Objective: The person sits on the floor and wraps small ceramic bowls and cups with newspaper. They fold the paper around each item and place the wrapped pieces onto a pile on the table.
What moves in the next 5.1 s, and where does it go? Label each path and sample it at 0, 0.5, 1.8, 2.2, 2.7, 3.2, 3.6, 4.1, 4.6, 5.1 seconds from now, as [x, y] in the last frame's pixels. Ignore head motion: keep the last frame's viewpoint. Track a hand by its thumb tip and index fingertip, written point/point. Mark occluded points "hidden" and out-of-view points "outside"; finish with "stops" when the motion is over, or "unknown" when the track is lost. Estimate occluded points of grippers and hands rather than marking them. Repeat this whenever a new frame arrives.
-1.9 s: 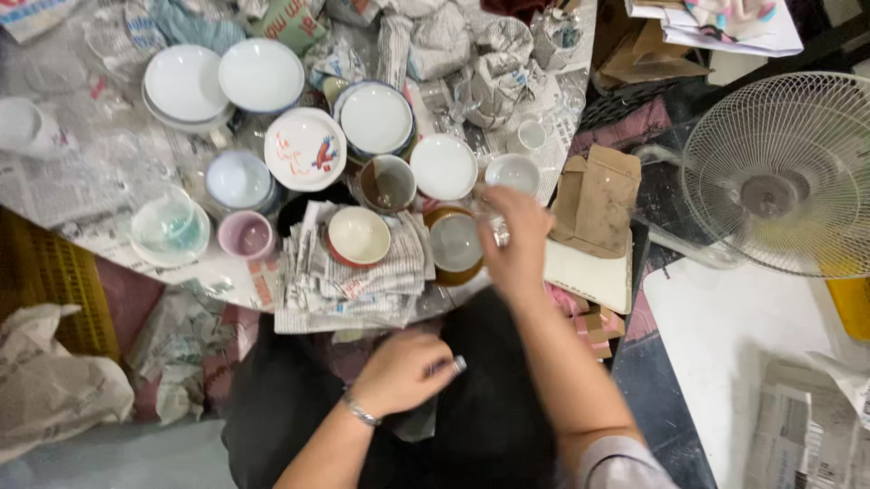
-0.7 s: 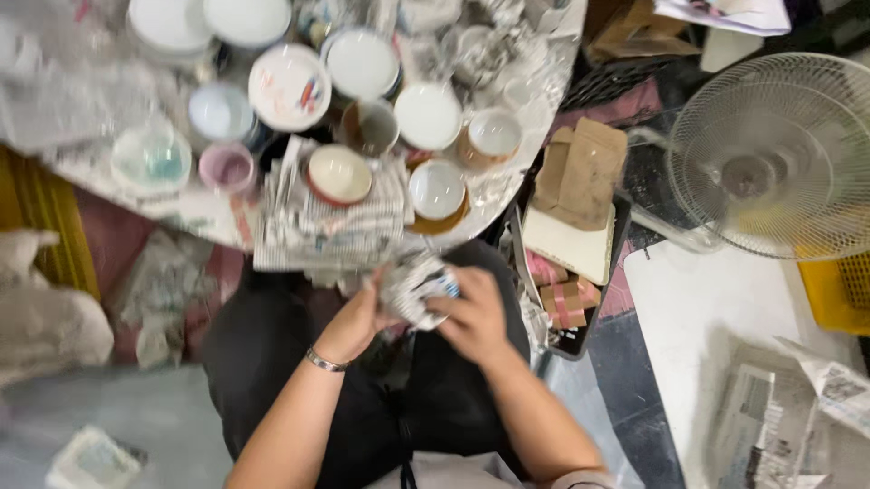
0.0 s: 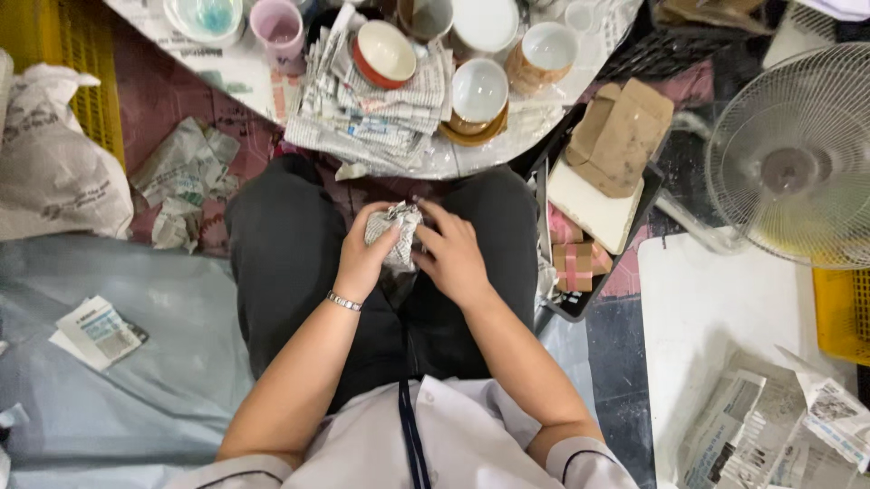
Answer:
white mug with blue rim: hidden hidden hidden hidden [656, 61] outside outside outside hidden hidden
newspaper sheet with blue 'Ấm lòng' headline: [394, 234] [396, 227] [390, 217] [408, 244] [414, 243] [417, 260] [417, 251] [422, 234] [431, 239] [453, 289]
left hand: [398, 227]/[394, 208] [356, 202]/[391, 198] [347, 193]/[374, 185] [370, 210]/[386, 210] [365, 222]/[386, 222] [378, 233]/[400, 233] [379, 239]/[404, 237] [402, 232]/[397, 218] [395, 232]/[410, 220] [393, 281]/[392, 249]
right hand: [415, 259]/[414, 228] [452, 225]/[455, 219] [422, 233]/[423, 224] [427, 246]/[430, 240] [652, 84]/[622, 104] outside outside outside [428, 308]/[435, 278] [476, 339]/[462, 328]

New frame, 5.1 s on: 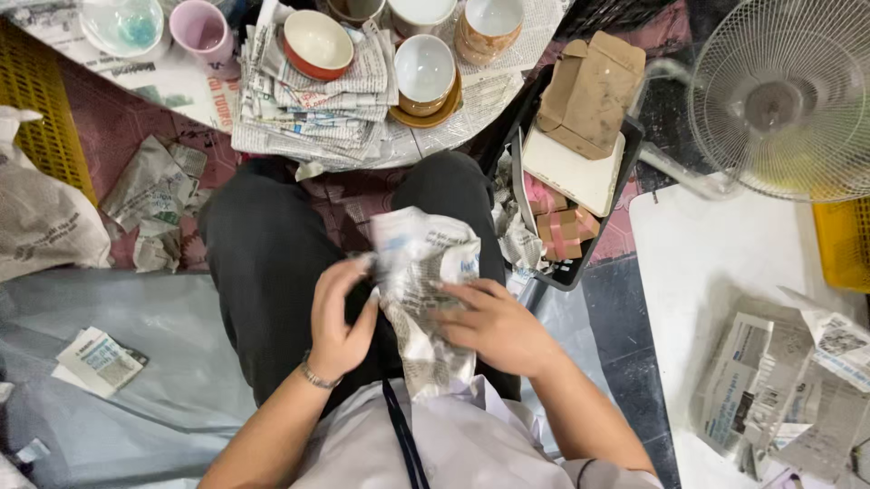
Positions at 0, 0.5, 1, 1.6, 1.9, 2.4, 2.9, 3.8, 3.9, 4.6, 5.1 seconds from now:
newspaper sheet with blue 'Ấm lòng' headline: [427, 296] [456, 307] [450, 309] [446, 308] [469, 301] [463, 293] [442, 273] [444, 272] stops
left hand: [373, 294]/[364, 263] [426, 347]/[428, 290] [410, 282]/[422, 265] [451, 314]/[434, 319] [476, 316]/[502, 272] [461, 333]/[487, 278] [411, 321]/[411, 295] [385, 264]/[377, 267] [390, 266]/[374, 256] [492, 299]/[478, 247] [492, 292]/[458, 236]
right hand: [464, 342]/[448, 332] [509, 308]/[504, 303] [519, 299]/[496, 280] [515, 314]/[500, 296] [528, 309]/[511, 287] [500, 328]/[497, 318] [491, 286]/[493, 259] [501, 261]/[513, 269] [501, 260]/[518, 258] [499, 244]/[509, 228] [507, 233]/[504, 240]

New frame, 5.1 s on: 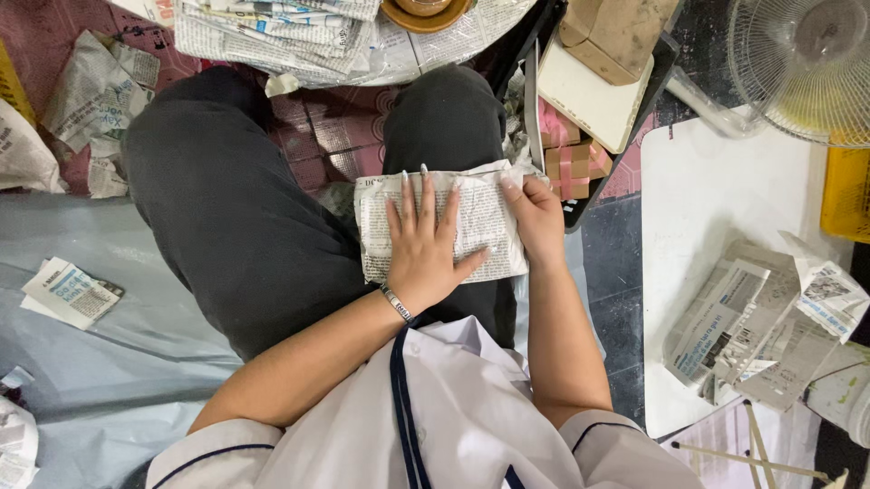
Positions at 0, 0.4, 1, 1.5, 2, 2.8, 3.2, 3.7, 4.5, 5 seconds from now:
newspaper sheet with blue 'Ấm lòng' headline: [440, 224] [451, 210] [473, 223] [458, 249] [469, 220] [450, 218] [369, 144] outside outside outside
left hand: [486, 253]/[453, 187] [469, 252]/[476, 194] [430, 251]/[476, 247] [424, 284]/[457, 274] [438, 265]/[439, 256] [426, 219]/[384, 211] [315, 171]/[314, 152] outside outside [364, 174]/[354, 177]
right hand: [509, 184]/[505, 192] [527, 217]/[518, 226] [502, 326]/[488, 317] [502, 282]/[484, 280] [496, 268]/[488, 245] [487, 214]/[498, 202] [473, 134]/[490, 110] [311, 15]/outside [276, 24]/outside outside

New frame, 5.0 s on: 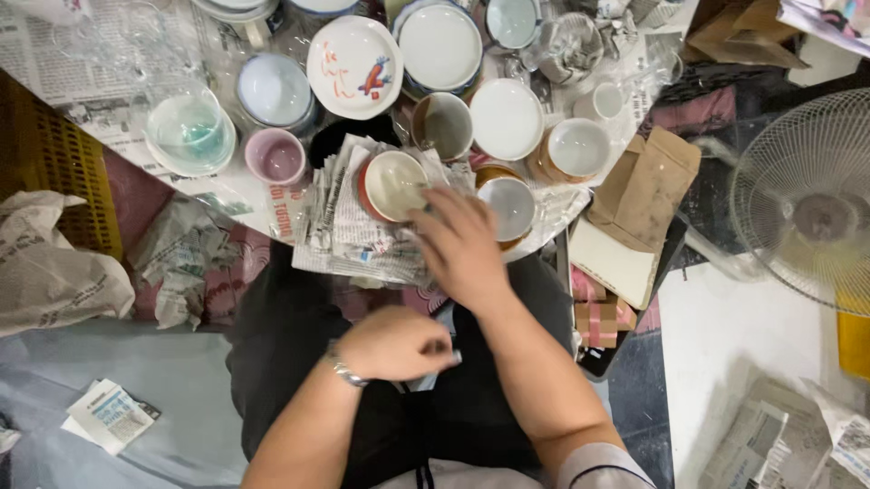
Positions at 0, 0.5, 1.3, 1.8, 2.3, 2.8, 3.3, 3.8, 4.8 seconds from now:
newspaper sheet with blue 'Đánh thức Ngọc Linh' headline: [467, 1] [467, 1] outside [501, 159] [408, 358] [437, 335] [435, 329] [442, 329] [413, 317]
left hand: [447, 361]/[435, 357] [461, 368]/[437, 352] [462, 379]/[431, 361] [450, 370]/[469, 355] [421, 353]/[422, 321] [433, 343]/[419, 313] [441, 340]/[418, 307] [445, 342]/[426, 306] [408, 327]/[398, 303]
right hand: [418, 241]/[417, 211] [462, 19]/outside [482, 20]/outside [513, 189]/[557, 134] [419, 369]/[419, 334] [434, 340]/[429, 317] [456, 323]/[446, 311] [475, 317]/[456, 290] [428, 329]/[428, 310]

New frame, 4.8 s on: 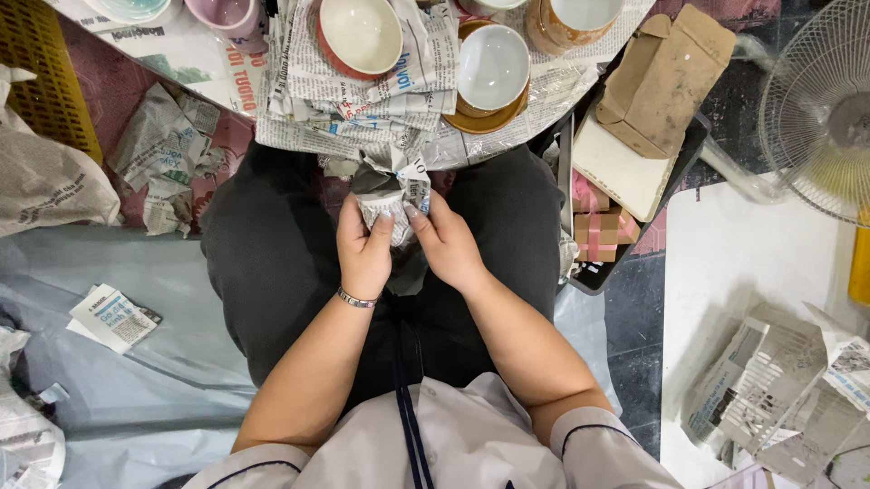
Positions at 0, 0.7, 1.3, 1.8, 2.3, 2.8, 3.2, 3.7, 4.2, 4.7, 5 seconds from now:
newspaper sheet with blue 'Đánh thức Ngọc Linh' headline: [391, 194] [391, 189] [402, 203] [404, 206] [352, 193] [349, 191] [350, 192] [348, 190] [371, 191] [372, 199] [383, 211]
left hand: [388, 209]/[379, 184] [403, 206]/[379, 180] [356, 205]/[375, 179] [395, 214]/[388, 174] [372, 199]/[329, 172] [357, 197]/[320, 167] [357, 194]/[321, 164] [356, 190]/[325, 159] [357, 186]/[351, 160] [354, 196]/[335, 162] [385, 219]/[334, 166]
right hand: [411, 213]/[413, 194] [425, 204]/[426, 189] [437, 215]/[436, 214] [447, 224]/[442, 219] [395, 233]/[410, 214] [417, 225]/[421, 214] [399, 220]/[394, 217] [404, 230]/[400, 227] [417, 242]/[413, 239] [429, 246]/[429, 239] [419, 231]/[460, 160]

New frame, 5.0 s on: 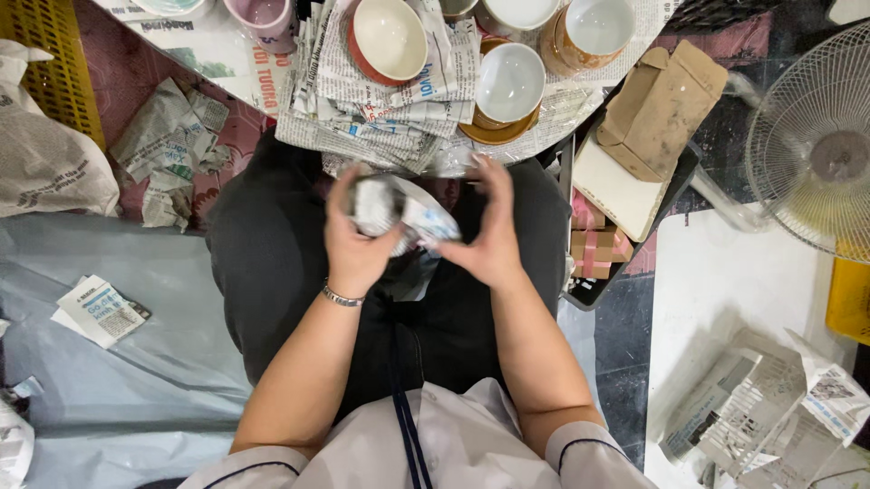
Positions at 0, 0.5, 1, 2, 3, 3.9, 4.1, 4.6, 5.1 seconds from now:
newspaper sheet with blue 'Đánh thức Ngọc Linh' headline: [398, 213] [433, 239] [494, 249] [529, 206] [524, 190] [513, 183] [513, 184] [507, 190] [457, 216]
left hand: [398, 222]/[352, 167] [391, 206]/[412, 201] [413, 218]/[421, 204] outside outside outside outside outside outside
right hand: [432, 234]/[479, 168] [471, 229]/[460, 229] [596, 230]/[567, 199] [612, 187]/[589, 162] [560, 155]/[543, 129] outside outside [562, 140]/[540, 116] [554, 207]/[545, 189]

